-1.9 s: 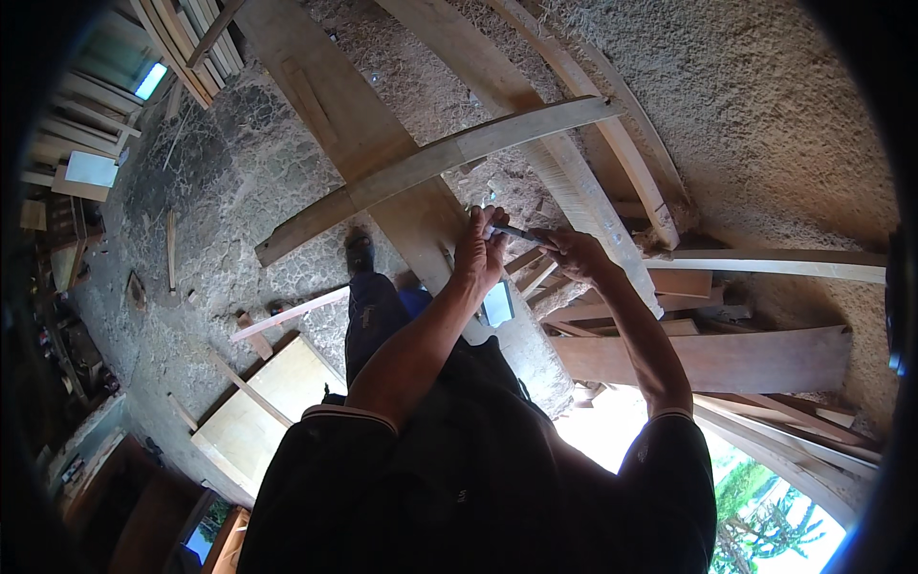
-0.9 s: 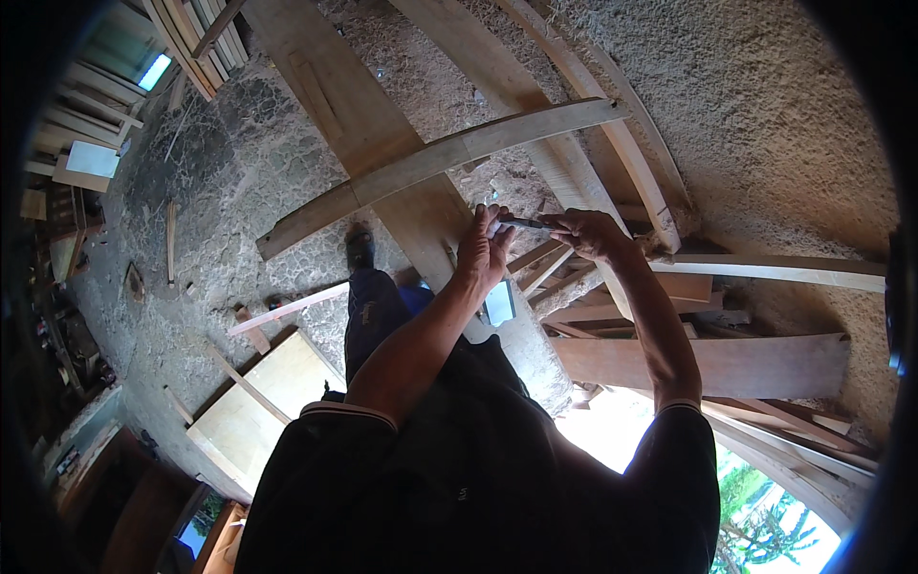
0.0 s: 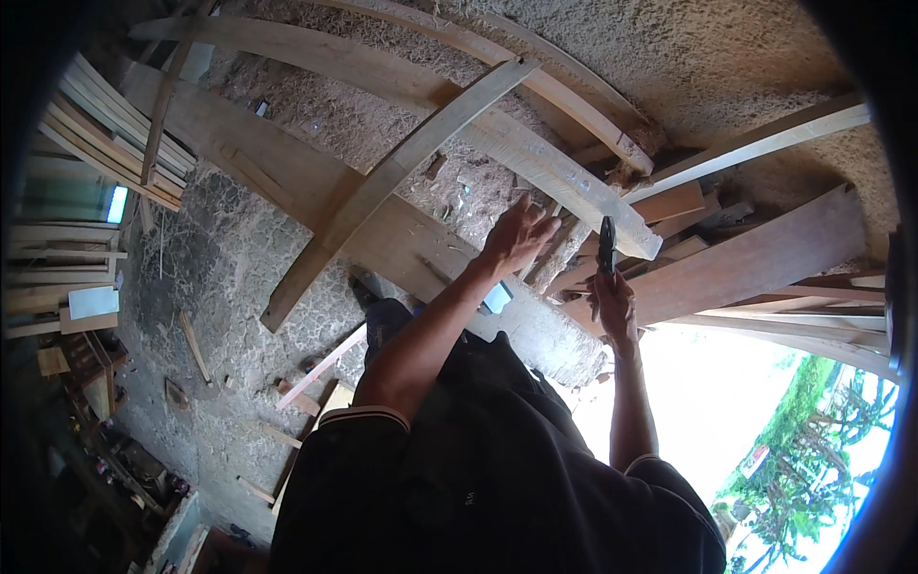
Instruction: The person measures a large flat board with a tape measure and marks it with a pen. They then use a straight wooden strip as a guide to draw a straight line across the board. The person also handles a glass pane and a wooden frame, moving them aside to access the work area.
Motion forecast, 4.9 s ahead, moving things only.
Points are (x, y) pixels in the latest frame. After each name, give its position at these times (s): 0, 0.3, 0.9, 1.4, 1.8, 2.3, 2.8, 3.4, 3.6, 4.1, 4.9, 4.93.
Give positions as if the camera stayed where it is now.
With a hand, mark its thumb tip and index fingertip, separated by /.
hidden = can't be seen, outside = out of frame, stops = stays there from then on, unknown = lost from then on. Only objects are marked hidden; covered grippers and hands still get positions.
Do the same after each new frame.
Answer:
dark metal pliers: (605, 258) (559, 328) (540, 335) (539, 339) (539, 339) (539, 339) (539, 339) (539, 339) (539, 339) hidden hidden hidden
clear glass pane with rounded corners: (337, 143) (337, 143) (337, 143) (337, 143) (337, 143) (337, 143) (337, 143) (330, 102) (328, 114) (335, 107) (341, 99) (336, 91)
left hand: (560, 231)/(537, 206) (580, 226)/(578, 166) (490, 239)/(479, 183) (339, 260)/(288, 211) (211, 257)/(190, 241) (178, 228)/(175, 210) (144, 183)/(149, 168) (222, 121)/(233, 131) (223, 113)/(234, 123) (225, 89)/(245, 102) (163, 104)/(215, 115) (160, 105)/(214, 114)
right hand: (596, 275)/(592, 272) (555, 345)/(567, 321) (547, 342)/(561, 318) (550, 248)/(566, 221) (492, 224)/(509, 189) (317, 244)/(334, 206) (228, 232)/(242, 221) (346, 112)/(367, 103) (351, 116)/(376, 125) (356, 109)/(376, 129) outside outside

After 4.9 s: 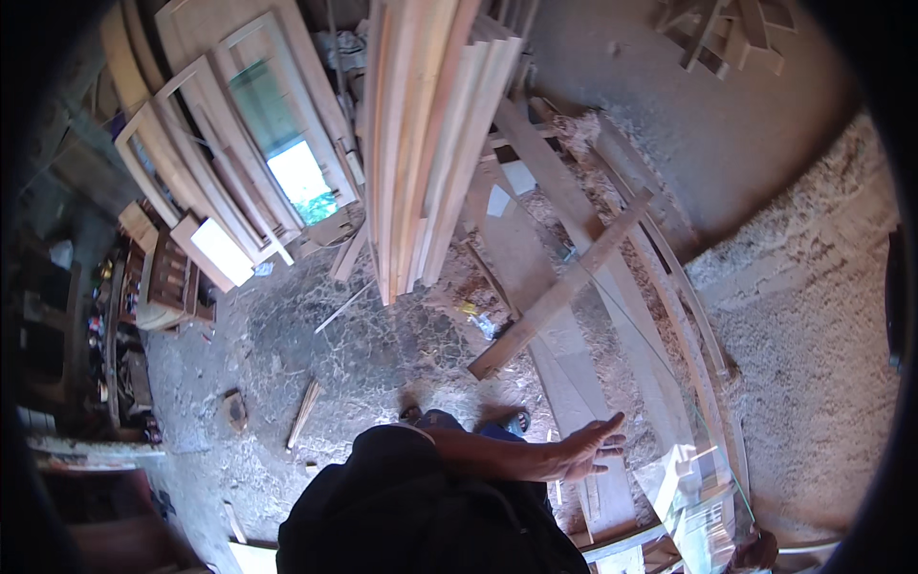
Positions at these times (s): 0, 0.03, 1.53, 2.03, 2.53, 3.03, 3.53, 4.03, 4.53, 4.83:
clear glass pane with rounded corners: (631, 409) (630, 399) (331, 114) (340, 110) (325, 117) (318, 120) (317, 105) (265, 109) (266, 105) (261, 102)
left hand: (622, 412)/(616, 428) (621, 413)/(618, 429) (258, 179)/(293, 180) (292, 165)/(303, 170) (291, 169)/(296, 171) (282, 171)/(292, 175) (261, 169)/(266, 175) (228, 99)/(232, 95) stops
right hand: (756, 521)/(762, 530) (762, 529)/(770, 537) (242, 119)/(238, 100) (259, 124)/(258, 118) (255, 129)/(254, 126) (255, 135)/(253, 133) (258, 137)/(257, 135) (259, 134)/(259, 132) (256, 133)/(257, 130) (246, 133)/(246, 133)

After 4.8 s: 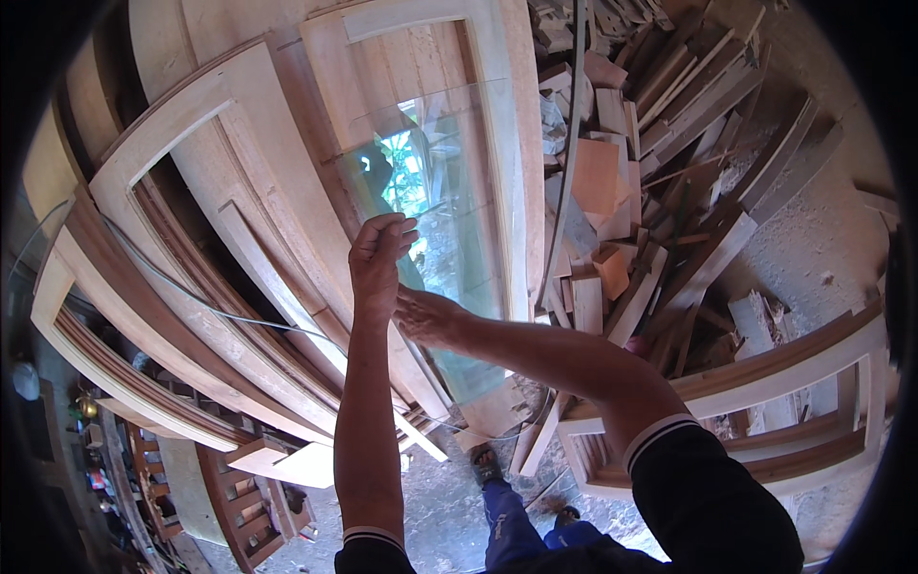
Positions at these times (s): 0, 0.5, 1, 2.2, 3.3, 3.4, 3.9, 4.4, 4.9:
clear glass pane with rounded corners: (449, 237) (449, 268) (454, 257) (436, 259) stops
clear rectangular glass pane: hidden hidden hidden (439, 273) (460, 278) (471, 294) (568, 431) (606, 488) (623, 536)
left hand: (392, 227)/(397, 217) (380, 228)/(383, 220) (376, 230)/(377, 223) (378, 219)/(381, 212) (397, 262)/(402, 254) (412, 290)/(417, 278) (485, 428)/(489, 413) (517, 482)/(514, 479) (555, 543)/(573, 527)
right hand: (418, 320)/(414, 315) (561, 490)/(559, 479) (595, 512)/(595, 504) (589, 500)/(590, 494) (578, 481)/(575, 472) (579, 471)/(574, 459) (644, 479)/(638, 423) (686, 525)/(685, 453) (714, 566)/(708, 504)

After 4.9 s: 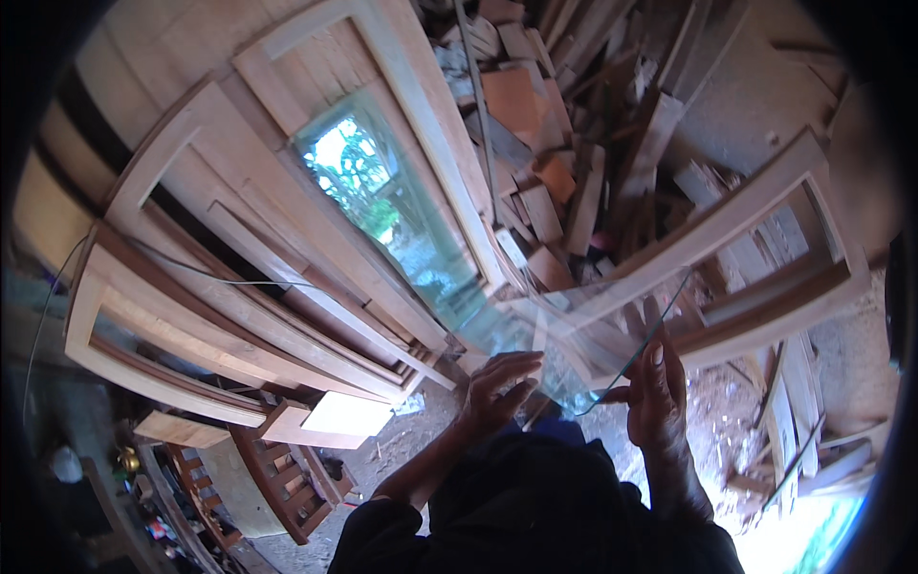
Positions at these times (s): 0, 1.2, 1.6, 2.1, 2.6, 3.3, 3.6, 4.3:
clear rectangular glass pane: (574, 352) (596, 435) (621, 446) (665, 538) outside outside outside outside
left hand: (527, 385)/(537, 364) (495, 371)/(488, 369) (502, 377)/(504, 374) (584, 432)/(592, 428) (624, 516)/(629, 515) (682, 538)/(685, 544) (695, 552)/(696, 558) outside
right hand: (659, 347)/(647, 306) (672, 441)/(691, 414) (719, 499)/(729, 473) outside/(760, 571) unknown

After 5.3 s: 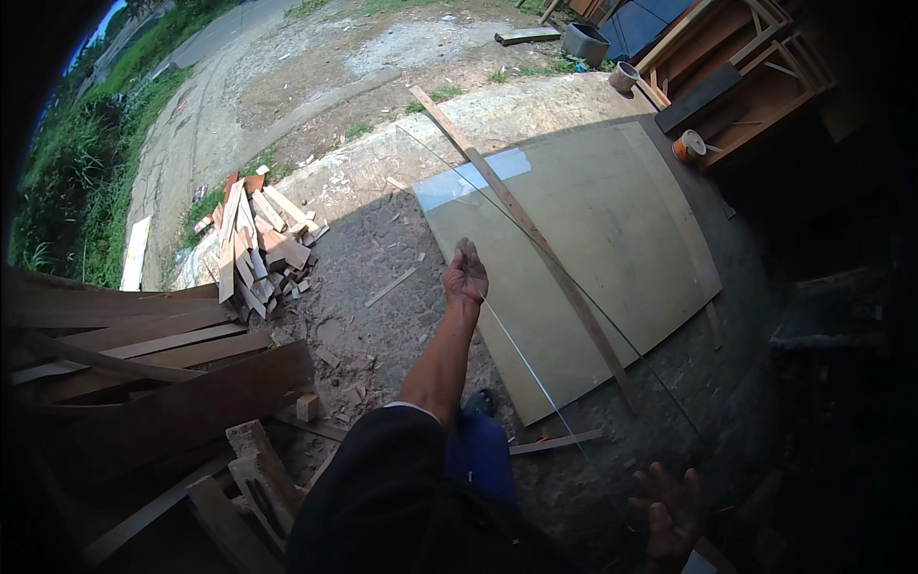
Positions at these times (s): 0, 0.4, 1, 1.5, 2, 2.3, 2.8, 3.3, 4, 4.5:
clear rectangular glass pane: (552, 330) (540, 298) (516, 297) (506, 291) (504, 290) (494, 285) (486, 295) (479, 300) (479, 311) (477, 303)
left hand: (453, 254)/(458, 242) (459, 236)/(460, 224) (471, 265)/(470, 254) (466, 269)/(465, 260) (468, 273)/(466, 263) (465, 273)/(463, 265) (463, 274)/(456, 263) (452, 267)/(456, 263) (476, 281)/(467, 281) (489, 285)/(470, 271)
right hand: (652, 507)/(682, 467) (631, 448)/(658, 428) (583, 424)/(597, 420) (565, 415)/(576, 411) (560, 412)/(571, 409) (555, 410)/(566, 406) (546, 402)/(552, 398) (542, 398)/(544, 394) (542, 402)/(548, 402) (533, 446)/(549, 452)

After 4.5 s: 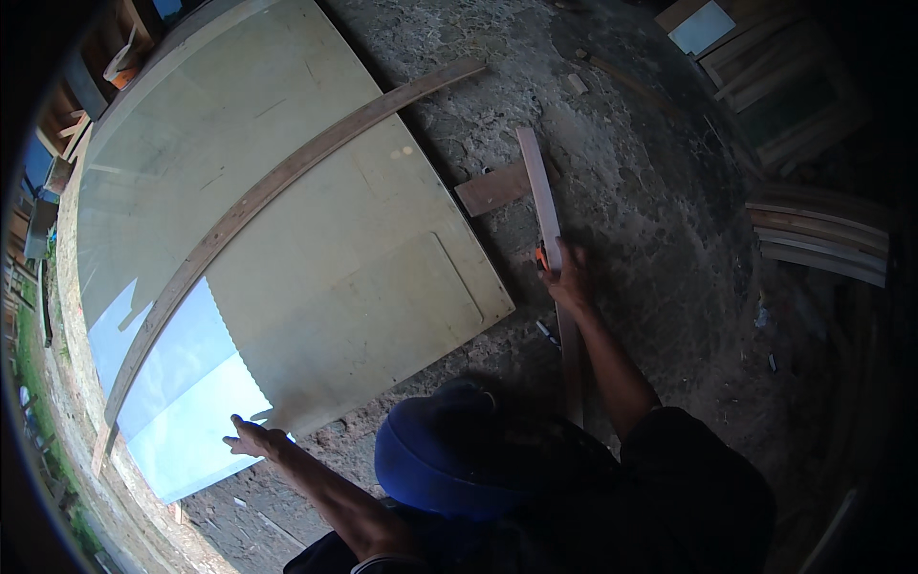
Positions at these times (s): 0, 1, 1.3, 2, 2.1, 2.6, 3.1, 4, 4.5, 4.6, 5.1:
clear rectangular glass pane: (308, 366) (274, 366) stops
orange tape measure: (542, 258) (547, 253) (454, 281) (431, 302) (501, 278) (351, 345) (244, 366) (416, 271) (460, 227) stops
short thin pale wooden strip: (556, 265) (563, 291) stops
left hand: (231, 412)/(226, 438) (330, 319)/(318, 307) (439, 292)/(452, 286) (288, 327)/(292, 321) (231, 359)/(234, 353) (267, 389)/(257, 385) (312, 361)/(274, 362) (307, 376)/(267, 374) unknown
right hand: (545, 274)/(559, 239) (540, 262)/(543, 230) (468, 286)/(453, 246) (450, 295)/(416, 264) (516, 274)/(489, 248) (366, 332)/(353, 316) (250, 368)/(246, 348) (432, 271)/(402, 255) (478, 243)/(448, 231) stops

